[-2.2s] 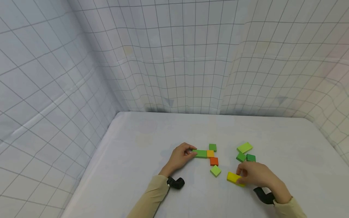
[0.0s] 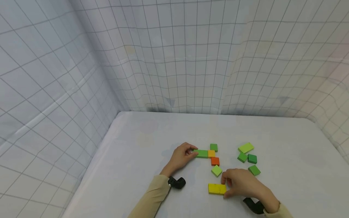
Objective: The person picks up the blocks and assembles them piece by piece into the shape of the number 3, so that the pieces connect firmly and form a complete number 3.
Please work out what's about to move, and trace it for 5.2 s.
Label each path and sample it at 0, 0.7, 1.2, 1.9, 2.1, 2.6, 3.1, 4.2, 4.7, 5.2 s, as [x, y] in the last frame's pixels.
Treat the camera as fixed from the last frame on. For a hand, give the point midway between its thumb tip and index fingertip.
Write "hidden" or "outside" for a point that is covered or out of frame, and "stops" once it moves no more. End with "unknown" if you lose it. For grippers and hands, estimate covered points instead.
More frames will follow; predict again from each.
yellow rectangular block: [217, 189] [207, 185] [203, 180] [203, 175] stops
right hand: [217, 191] [207, 187] [202, 181] [203, 177] [203, 177] [204, 176] [204, 176] [220, 164] [247, 166] [249, 173]

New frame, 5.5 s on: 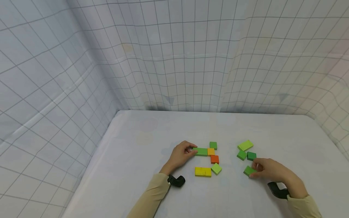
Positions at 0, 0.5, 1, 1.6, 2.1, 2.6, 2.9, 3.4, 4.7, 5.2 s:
green square block: [250, 171] [239, 177] [235, 181] [230, 187] [217, 190] [208, 190] [206, 190] [196, 187] [188, 176] [188, 173]
right hand: [246, 174] [235, 177] [231, 180] [227, 185] [213, 189] [204, 190] [203, 192] [192, 188] [185, 177] [185, 174]

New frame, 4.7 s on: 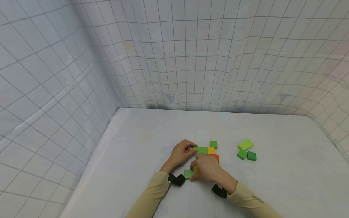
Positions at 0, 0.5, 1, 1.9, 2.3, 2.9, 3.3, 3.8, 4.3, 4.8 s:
green square block: [188, 174] [187, 171] [188, 169] [189, 169] [189, 169] [189, 168] [190, 168] [190, 167] [190, 167] [188, 165]
right hand: [185, 175] [185, 172] [185, 172] [186, 171] [186, 171] [187, 171] [187, 171] [188, 171] [187, 170] [185, 167]

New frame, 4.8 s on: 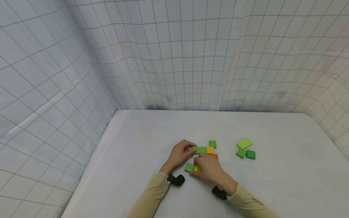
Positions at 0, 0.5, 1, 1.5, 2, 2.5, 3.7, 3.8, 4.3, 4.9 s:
green square block: [241, 153] [241, 153] [241, 153] [241, 153] [241, 153] [241, 153] [237, 154] [235, 153] [228, 146] [221, 136]
right hand: [187, 171] [187, 171] [187, 171] [188, 171] [210, 149] [234, 142] [233, 155] [231, 155] [224, 149] [217, 137]

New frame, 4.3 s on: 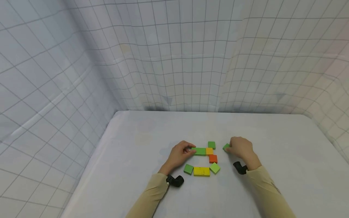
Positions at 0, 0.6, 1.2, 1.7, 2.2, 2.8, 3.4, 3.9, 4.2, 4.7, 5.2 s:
green square block: [227, 147] [220, 137] [219, 137] [214, 134] [211, 136] stops
right hand: [223, 150] [216, 138] [215, 137] [210, 135] [207, 136] [207, 137] [206, 137] [206, 137] [206, 137] [207, 135] [208, 134]

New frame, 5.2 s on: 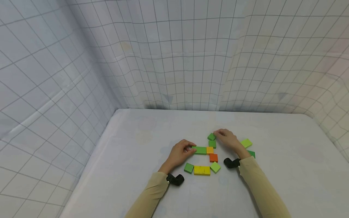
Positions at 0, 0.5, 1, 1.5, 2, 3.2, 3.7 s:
light green rectangular block: [246, 143] [246, 143] [246, 143] [246, 143] [246, 143] [240, 139] [238, 138]
right hand: [209, 133] [209, 132] [209, 132] [210, 132] [227, 133] [234, 139] [234, 138]

